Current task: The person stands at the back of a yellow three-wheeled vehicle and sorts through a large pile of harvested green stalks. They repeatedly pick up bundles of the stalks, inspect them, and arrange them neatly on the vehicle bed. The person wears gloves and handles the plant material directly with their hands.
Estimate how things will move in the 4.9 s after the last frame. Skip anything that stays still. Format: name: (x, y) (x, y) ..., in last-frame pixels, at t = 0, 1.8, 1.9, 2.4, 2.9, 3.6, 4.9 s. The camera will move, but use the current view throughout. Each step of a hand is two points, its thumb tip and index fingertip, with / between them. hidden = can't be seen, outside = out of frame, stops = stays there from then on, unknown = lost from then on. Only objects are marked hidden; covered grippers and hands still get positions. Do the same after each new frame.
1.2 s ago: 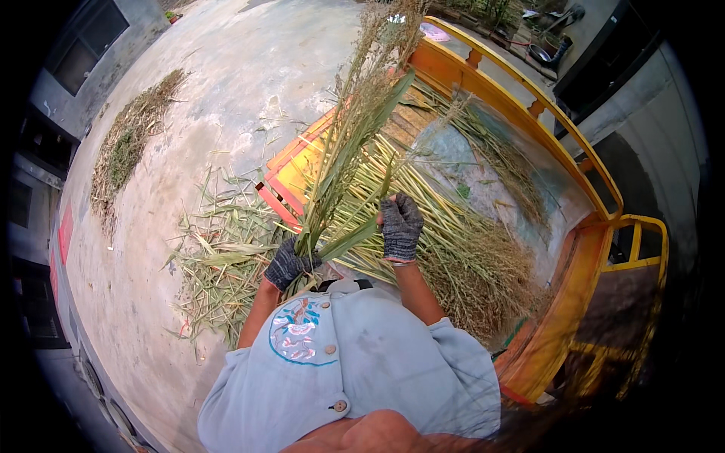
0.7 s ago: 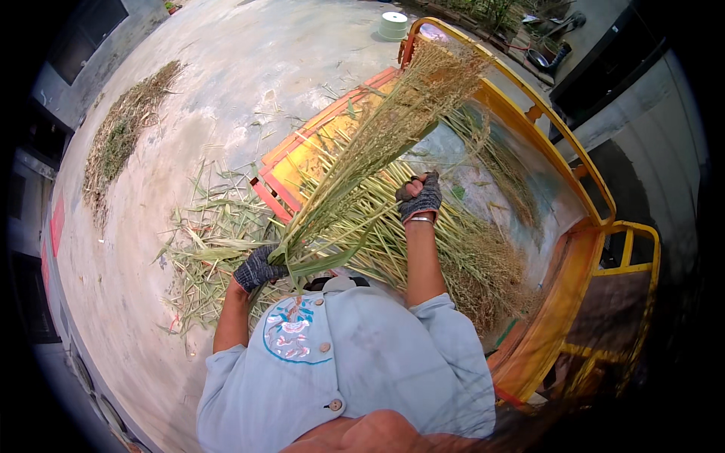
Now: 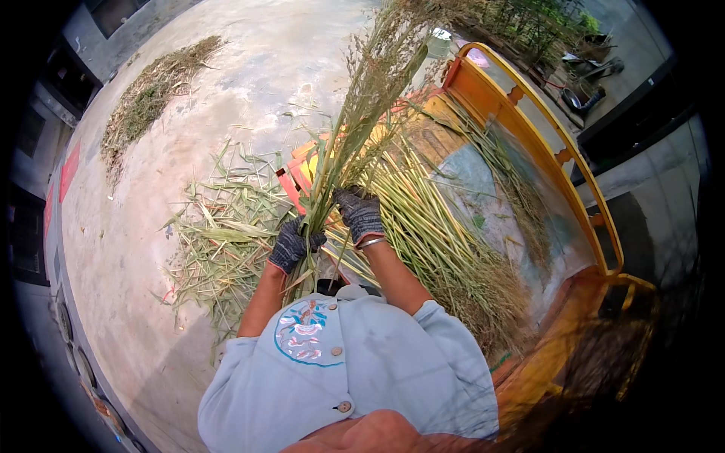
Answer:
leafy bundle of sorghum stalks: (353, 136) (280, 146) (308, 137) (324, 147) (317, 151) (241, 182) (282, 184)
bunch of stripped sorghum stalks: hidden (400, 177) (347, 165) (399, 177) (421, 178) (471, 206) (441, 186)
left hand: (322, 237)/(321, 227) (267, 253)/(263, 248) (284, 245)/(279, 242) (291, 251)/(291, 244) (280, 261)/(278, 255) (226, 275)/(229, 272) (246, 265)/(248, 266)
right hand: (338, 203)/(335, 192) (390, 159)/(387, 161) (329, 176)/(332, 176) (392, 164)/(388, 171) (400, 162)/(402, 163) (521, 171)/(516, 173) (480, 158)/(478, 162)

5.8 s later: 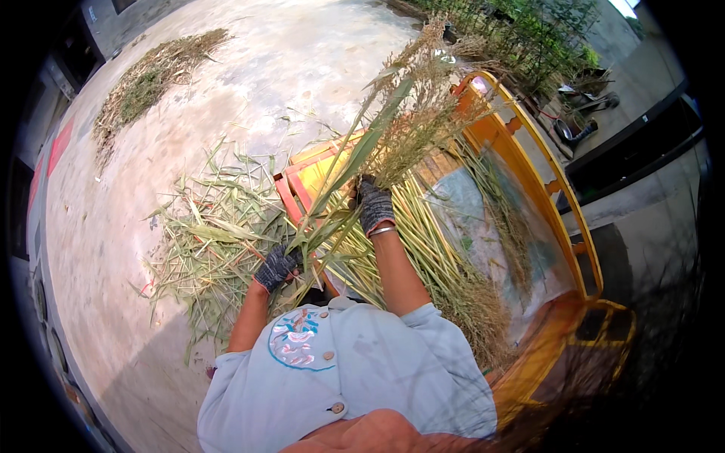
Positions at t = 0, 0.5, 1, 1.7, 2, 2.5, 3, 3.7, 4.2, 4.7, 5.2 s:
leafy bundle of sorghum stalks: (346, 164) (243, 180) (321, 167) (307, 208) (148, 214) (322, 174) hidden hidden hidden hidden hidden
bunch of stripped sorghum stalks: (379, 181) (444, 201) (395, 178) (423, 191) (466, 194) (380, 187) (385, 204) (458, 222) (419, 292) (421, 288) hidden
left hand: (298, 258)/(299, 258) (214, 282)/(214, 286) (270, 253)/(264, 244) (220, 275)/(219, 272) (140, 291)/(142, 296) (263, 251)/(259, 235) (252, 259)/(252, 249) (183, 298)/(157, 295) (278, 264)/(273, 256) (288, 258)/(280, 247) (337, 239)/(330, 229)
right hand: (363, 176)/(357, 182) (487, 189)/(484, 194) (381, 163)/(382, 169) (460, 170)/(455, 171) (509, 184)/(505, 186) (377, 173)/(373, 164) (435, 175)/(430, 180) (508, 223)/(502, 224) (461, 311)/(454, 311) (455, 304)/(447, 305) (435, 309)/(430, 314)

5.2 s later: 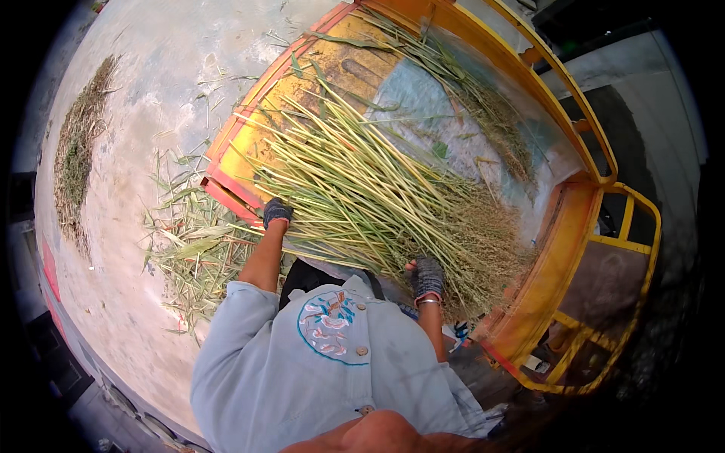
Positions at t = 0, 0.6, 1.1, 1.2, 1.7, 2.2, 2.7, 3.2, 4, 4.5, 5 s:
left hand: (292, 210)/(281, 201) (313, 194)/(310, 189) (314, 197)/(315, 193) (321, 204)/(320, 198) (244, 179)/(238, 179) (352, 257)/(351, 251) (158, 264)/(154, 270) (255, 156)/(249, 154) (201, 100)/(183, 111) (282, 82)/(279, 77) (320, 65)/(318, 61)
right hand: (424, 253)/(422, 256) (416, 248)/(445, 220) (415, 244)/(446, 218) (416, 243)/(446, 217) (416, 241)/(446, 216) (417, 241)/(446, 216) (414, 242)/(444, 216) (408, 226)/(433, 196) (403, 217)/(426, 192) (404, 218)/(427, 199) (403, 215)/(425, 198)

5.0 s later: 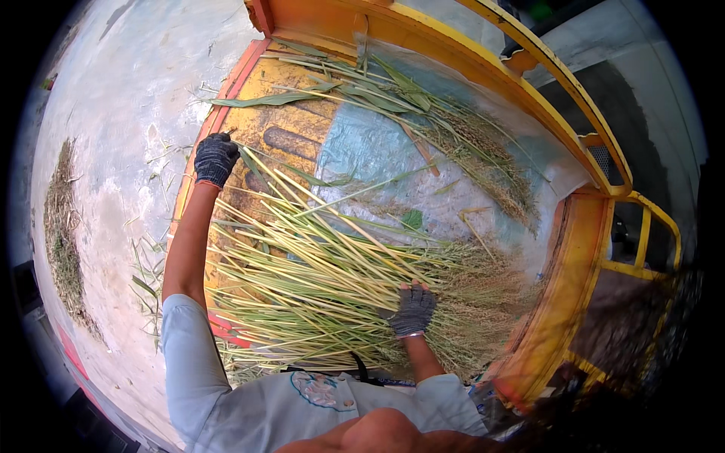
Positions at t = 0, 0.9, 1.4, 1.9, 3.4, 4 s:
small bundle of leafy sorghum stalks: (419, 113) (419, 113) (418, 122) (425, 137) (411, 219) (410, 318)
left hand: (236, 154)/(232, 150) (380, 166)/(368, 151) (381, 103)/(394, 92) (394, 114)/(395, 111) (368, 219)/(372, 212) (342, 321)/(353, 309)
right hand: (382, 310)/(405, 287) (378, 311)/(401, 282) (378, 312)/(400, 285) (377, 310)/(400, 285) (379, 305)/(401, 280) (405, 376)/(414, 367)

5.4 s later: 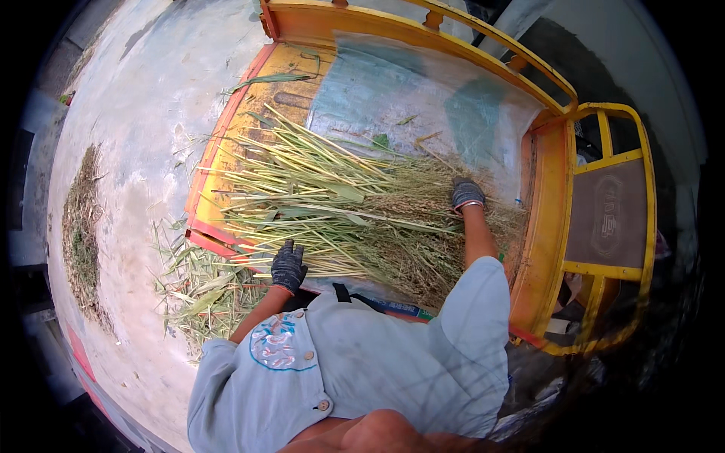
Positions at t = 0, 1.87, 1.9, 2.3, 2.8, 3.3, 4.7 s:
small bundle of leafy sorghum stalks: (362, 215) (379, 229) (378, 230) (359, 229) stops
handful of sorghum stalks: hidden hidden hidden (378, 228) (385, 233) (421, 214) (395, 233)
left hand: (305, 268)/(300, 247) (345, 225)/(348, 217) (345, 225)/(347, 216) (353, 243)/(352, 234) (291, 260)/(289, 255) (167, 301)/(147, 292) (355, 257)/(348, 253)
right hand: (457, 189)/(458, 182) (426, 257)/(429, 254) (427, 260)/(430, 258) (407, 205)/(396, 206) (452, 206)/(443, 210) (500, 202)/(496, 207) (448, 199)/(442, 201)

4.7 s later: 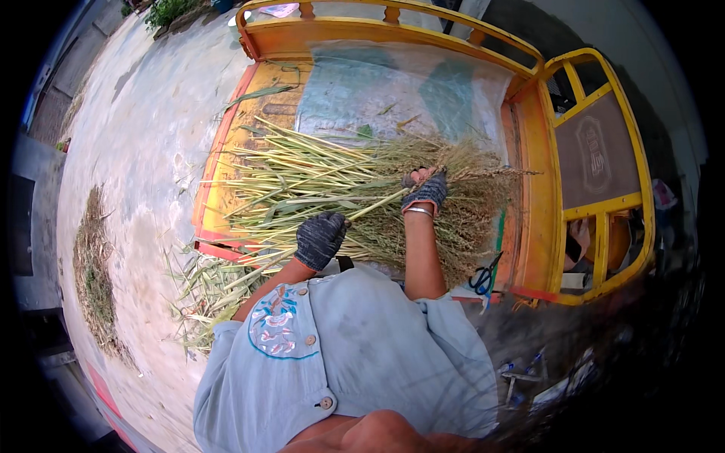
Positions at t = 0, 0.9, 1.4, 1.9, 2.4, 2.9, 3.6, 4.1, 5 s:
handful of sorghum stalks: (385, 202) (385, 203) (386, 206) (394, 207) (403, 233) (398, 249) (398, 235) (381, 231) (383, 242)
left hand: (347, 223)/(340, 222) (350, 228)/(343, 222) (350, 235)/(349, 227) (284, 241)/(270, 226) (208, 282)/(197, 274) (371, 206)/(372, 200) (368, 234)/(364, 232) (329, 253)/(327, 248) (270, 236)/(267, 233)
right hand: (432, 168)/(427, 170) (432, 171)/(429, 173) (442, 178)/(432, 175) (456, 191)/(451, 185) (464, 205)/(457, 204) (445, 227)/(437, 225) (433, 211)/(426, 211) (427, 202)/(420, 202) (428, 213)/(424, 217)

